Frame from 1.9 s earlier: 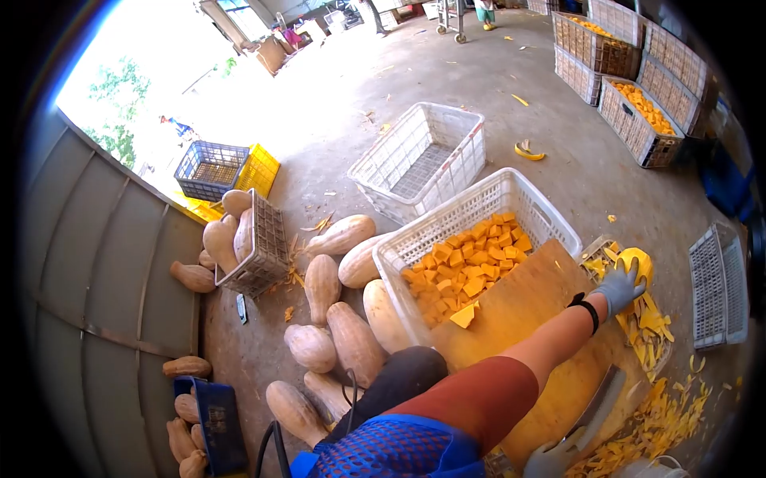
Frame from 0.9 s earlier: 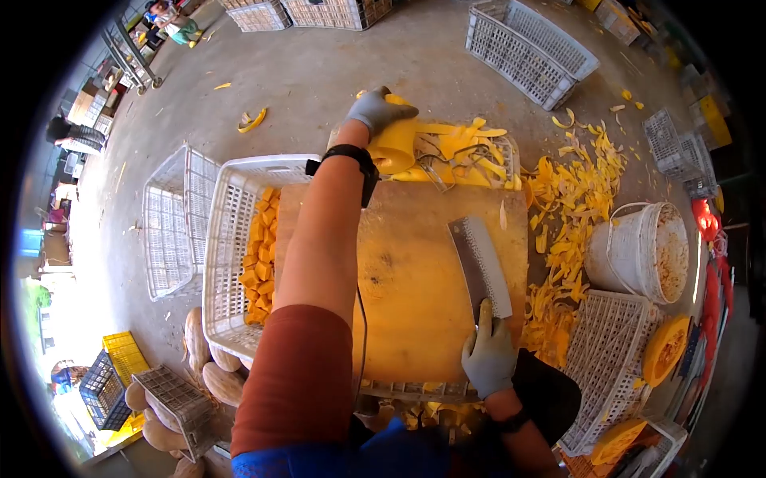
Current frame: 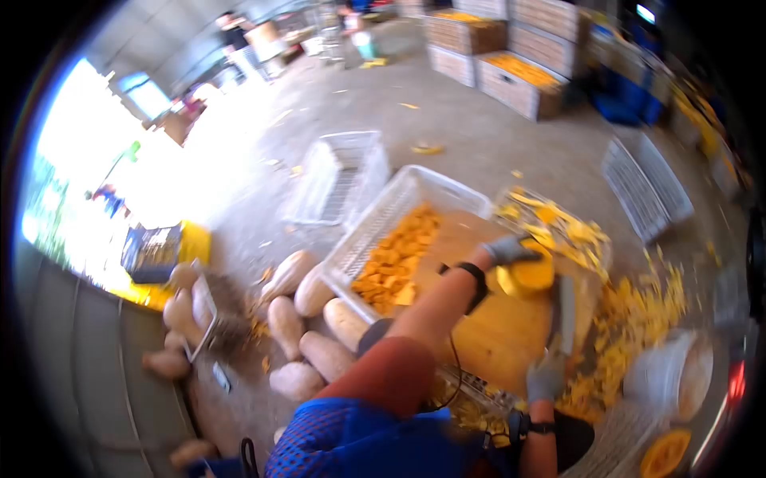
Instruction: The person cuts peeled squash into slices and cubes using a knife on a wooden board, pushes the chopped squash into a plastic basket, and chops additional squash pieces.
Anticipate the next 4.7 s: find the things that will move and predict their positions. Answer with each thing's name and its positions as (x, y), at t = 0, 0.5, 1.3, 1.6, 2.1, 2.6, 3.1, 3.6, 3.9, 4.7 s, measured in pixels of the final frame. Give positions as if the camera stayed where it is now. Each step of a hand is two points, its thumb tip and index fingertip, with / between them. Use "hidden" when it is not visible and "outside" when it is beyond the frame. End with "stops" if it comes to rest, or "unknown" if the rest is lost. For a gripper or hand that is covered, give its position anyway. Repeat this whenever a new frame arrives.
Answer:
steel kitchen knife: (563, 320) (559, 323) (561, 349) (564, 343) (564, 350) (560, 358) (552, 358) (547, 362) (551, 361) (540, 368)
peeled squash chunk: (527, 270) (514, 338) stops
left hand: (541, 258)/(537, 240) (496, 307)/(484, 284) (428, 296)/(411, 279) (418, 299)/(411, 291) (409, 299)/(412, 294) (345, 268)/(338, 255) (289, 393)/(292, 394) (314, 394)/(317, 392) (322, 313)/(323, 293) (291, 343)/(296, 329)
right hand: (538, 358)/(560, 336) (543, 355)/(558, 332) (544, 384)/(569, 368) (544, 384)/(571, 370) (543, 392)/(570, 378) (544, 395)/(560, 386) (531, 388)/(544, 383) (525, 391)/(539, 386) (523, 385)/(538, 379) (617, 340)/(623, 336)

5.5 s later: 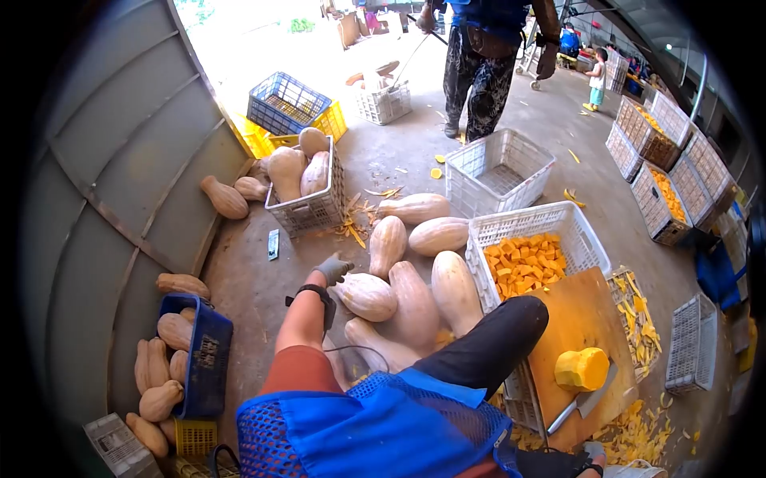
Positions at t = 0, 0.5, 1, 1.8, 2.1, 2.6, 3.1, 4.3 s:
left hand: (352, 265)/(343, 253) (365, 251)/(359, 239) (364, 232)/(358, 214) (340, 92)/(316, 73) (330, 108)/(313, 90) (338, 111)/(332, 100) (340, 127)/(332, 116) (213, 362)/(213, 368)
right hand: (583, 445)/(584, 446) (580, 445)/(579, 447) (578, 445)/(576, 444) (581, 442)/(579, 442) (582, 441)/(579, 441) (582, 439)/(579, 439) (587, 435)/(583, 436) (693, 270)/(689, 271)

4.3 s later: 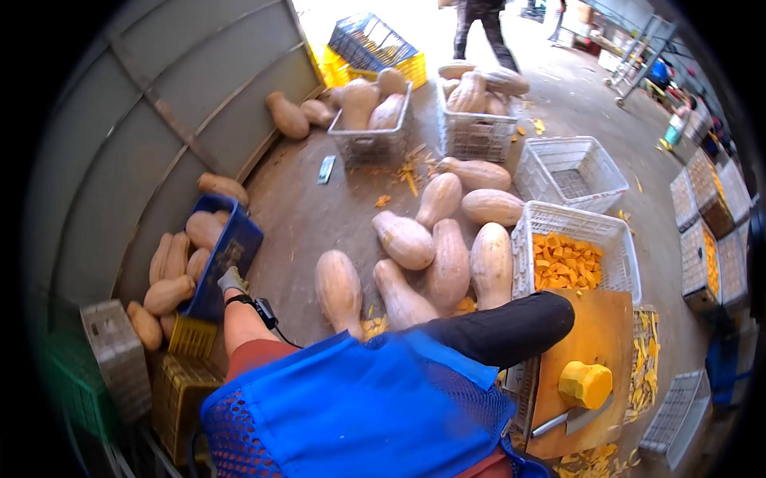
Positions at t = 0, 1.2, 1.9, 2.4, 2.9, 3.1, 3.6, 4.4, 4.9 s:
steel kitchen knife: (577, 418) (577, 418) (590, 413) (591, 416) (591, 411) (594, 404) (565, 398) (599, 397) (596, 364)
left hand: (234, 265)/(232, 271) (498, 158)/(502, 150) (607, 377)/(608, 377) (609, 376)/(610, 376) (608, 378)/(608, 374) (609, 380)/(609, 376) (610, 384)/(610, 379) (610, 372)/(609, 368) (592, 364)/(594, 360)
right hand: (710, 338)/(707, 338) outside (555, 428)/(571, 433) (552, 440)/(561, 442) (553, 434)/(558, 439) (557, 426)/(560, 432) (557, 400)/(556, 406) (562, 422)/(561, 428) (554, 383)/(551, 392)

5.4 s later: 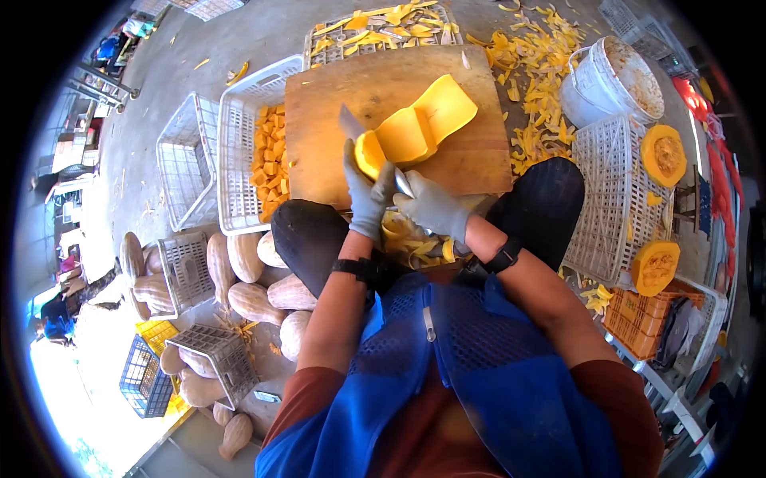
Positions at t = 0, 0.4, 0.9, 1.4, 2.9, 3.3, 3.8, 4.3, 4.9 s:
steel kitchen knife: (357, 129) (418, 119) (455, 160) (383, 76) (368, 76) (320, 86) (345, 78) (309, 89) (319, 86)
peeled squash chunk: (371, 154) (341, 146) (312, 133) (340, 100) (337, 102) (337, 102) (334, 110) (327, 106) (339, 127)
left hand: (389, 164)/(350, 145) (355, 162)/(321, 134) (319, 152)/(304, 137) (327, 120)/(316, 88) (330, 115)/(316, 90) (353, 109)/(316, 91) (325, 119)/(325, 86) (334, 114)/(304, 102) (347, 131)/(333, 118)
right hand: (397, 195)/(403, 192) (446, 187)/(450, 182) (483, 222)/(486, 206) (419, 131)/(422, 109) (388, 111)/(399, 110) (350, 105)/(360, 97) (368, 107)/(378, 108) (340, 113)/(354, 110) (351, 115)/(361, 110)

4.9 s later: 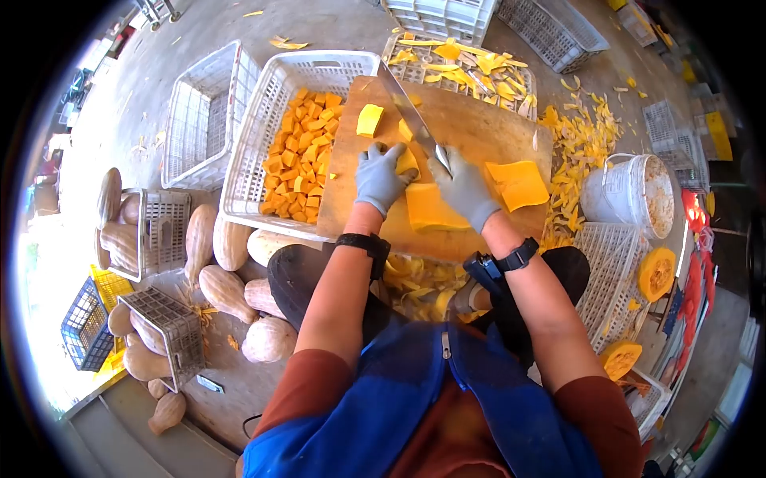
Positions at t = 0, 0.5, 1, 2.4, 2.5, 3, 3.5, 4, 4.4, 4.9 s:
steel kitchen knife: (409, 112) (426, 129) (369, 183) (444, 172) (482, 175) (531, 187) (507, 190) (479, 195) (453, 181) (425, 194)
peeled squash chunk: (405, 161) (406, 170) (368, 198) (376, 177) (338, 161) hidden hidden hidden hidden hidden
thick squash slab: (432, 207) (432, 207) (432, 207) (432, 207) (432, 207) (432, 207) (452, 201) (436, 191) (434, 193) (428, 196)
left hand: (411, 169)/(402, 148) (400, 181)/(408, 151) (359, 204)/(347, 191) (392, 197)/(396, 176) (364, 169)/(362, 150) (459, 164)/(464, 150) (445, 221)/(439, 168) (441, 221)/(410, 178) (428, 222)/(412, 174) (416, 232)/(389, 190)
right hand: (432, 162)/(439, 158) (443, 184)/(451, 184) (402, 238)/(410, 232) (458, 245)/(458, 242) (485, 248)/(483, 249) (516, 252)/(515, 246) (505, 255)/(507, 255) (484, 251)/(490, 242) (468, 238)/(476, 232) (446, 245)/(456, 240)

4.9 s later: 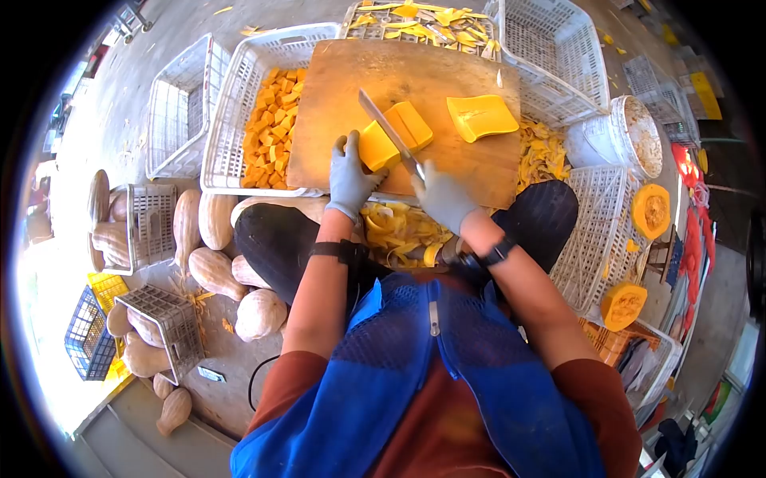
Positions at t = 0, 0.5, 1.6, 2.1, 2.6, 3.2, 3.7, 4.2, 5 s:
steel kitchen knife: (388, 130) (373, 138) (421, 122) (394, 119) (400, 103) (416, 98) (357, 115) (434, 111) (345, 102)
thick squash slab: (394, 135) (389, 135) (387, 123) (394, 121) (381, 125) (369, 118) (370, 115) (373, 114) hidden
left hand: (384, 170)/(353, 132) (371, 158)/(345, 140) (356, 123)/(342, 109) (373, 121)/(348, 106) (357, 143)/(348, 129) (373, 149)/(359, 130) (362, 134)/(346, 115) (416, 152)/(420, 130) (297, 89)/(325, 79)
right hand: (415, 178)/(426, 173) (399, 180)/(408, 174) (461, 176)/(467, 162) (424, 162)/(434, 158) (437, 152)/(446, 144) (442, 156)/(449, 145) (377, 160)/(391, 157) (444, 163)/(455, 155) (382, 136)/(378, 149)

